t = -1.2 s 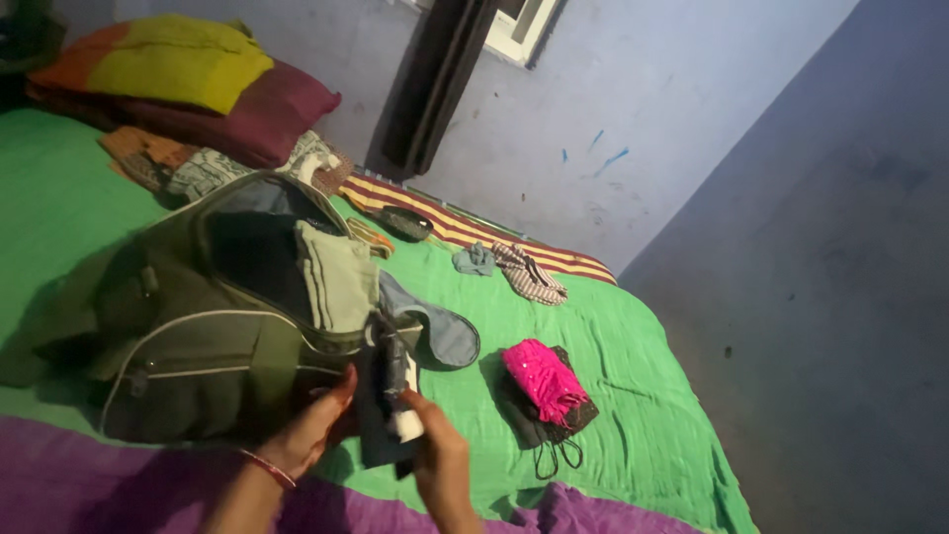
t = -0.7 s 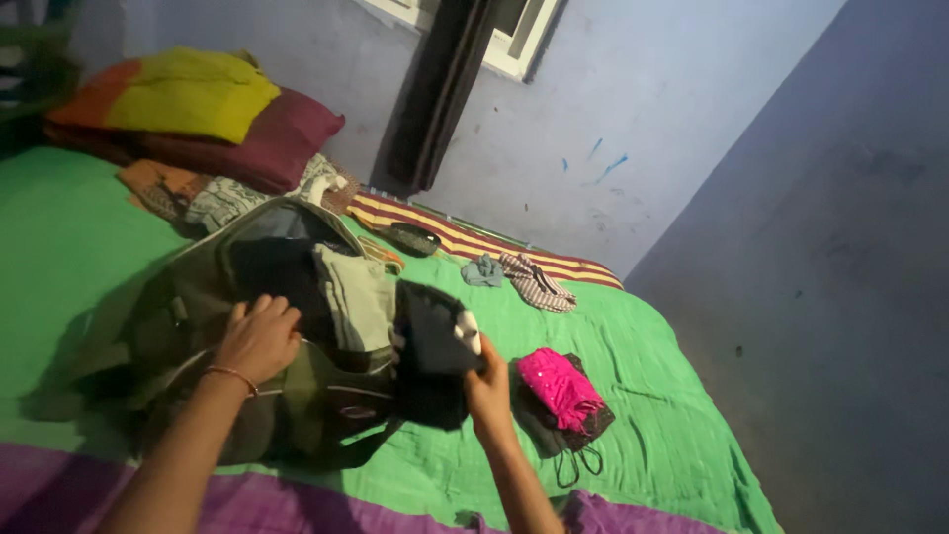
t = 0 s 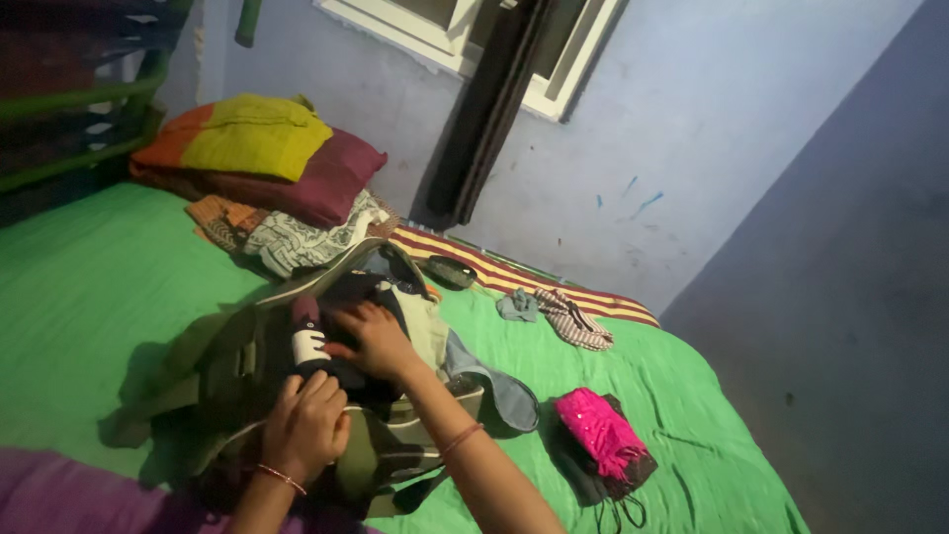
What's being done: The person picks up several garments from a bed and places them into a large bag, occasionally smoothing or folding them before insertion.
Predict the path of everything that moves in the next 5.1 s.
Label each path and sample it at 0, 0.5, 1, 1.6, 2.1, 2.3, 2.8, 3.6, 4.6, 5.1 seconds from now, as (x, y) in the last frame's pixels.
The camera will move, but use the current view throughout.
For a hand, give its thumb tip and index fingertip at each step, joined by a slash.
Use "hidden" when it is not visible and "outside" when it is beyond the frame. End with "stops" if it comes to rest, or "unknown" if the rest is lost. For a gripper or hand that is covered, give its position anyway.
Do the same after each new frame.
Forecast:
folded black garment with white print: (329, 338) (349, 330) (335, 325) (332, 312) (330, 320) (335, 323) (343, 340) stops
bundle of pink and dark sequined garments: (602, 436) (602, 436) (602, 436) (602, 436) (602, 436) (602, 436) (602, 436) (604, 432) (663, 442) (594, 450)
left hand: (348, 415)/(337, 414) (352, 415)/(342, 413) (341, 403)/(331, 408) (362, 373)/(348, 320) (355, 381)/(338, 327) (350, 358)/(351, 324) (442, 435)/(448, 416) outside/(444, 523) outside (492, 524)/(482, 495)
right hand: (332, 346)/(334, 308) (362, 388)/(338, 358) (324, 379)/(309, 354) (360, 378)/(385, 328) (350, 387)/(361, 340) (355, 386)/(378, 345) (413, 482)/(421, 442) (568, 471)/(580, 449) (691, 453)/(684, 454) (648, 455)/(637, 452)

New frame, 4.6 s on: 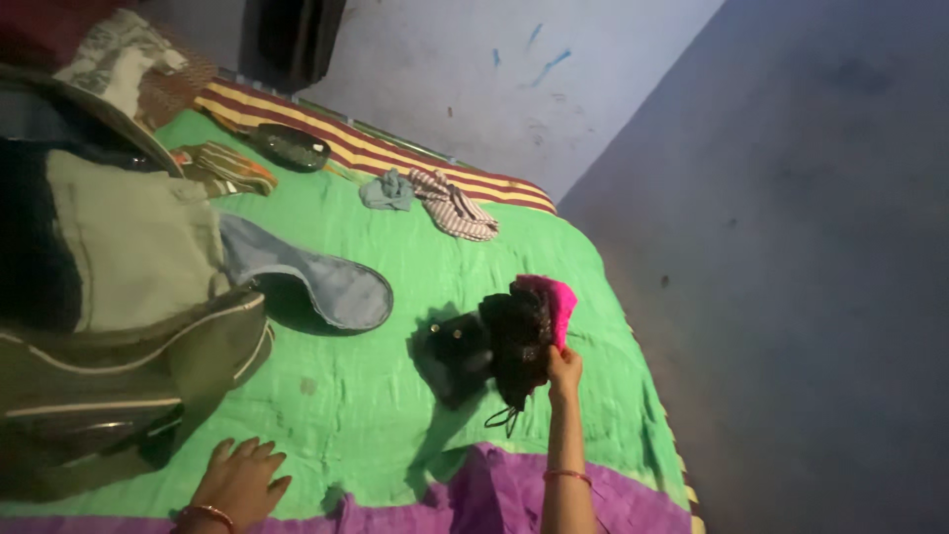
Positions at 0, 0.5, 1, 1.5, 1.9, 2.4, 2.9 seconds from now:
bundle of pink and dark sequined garments: (528, 329) (452, 346) (321, 40) (73, 184) (17, 168) (66, 191) (55, 202)
left hand: (284, 484)/(279, 461) (325, 441)/(314, 411) (210, 437)/(215, 414) (95, 424)/(94, 402) (122, 195)/(112, 159) (143, 223)/(111, 186) (156, 253)/(136, 207)
right hand: (551, 338)/(546, 339) (504, 347)/(494, 345) (300, 158)/(298, 145) (139, 227)/(105, 185) (151, 207)/(161, 170) (149, 228)/(167, 198) (203, 285)/(215, 253)

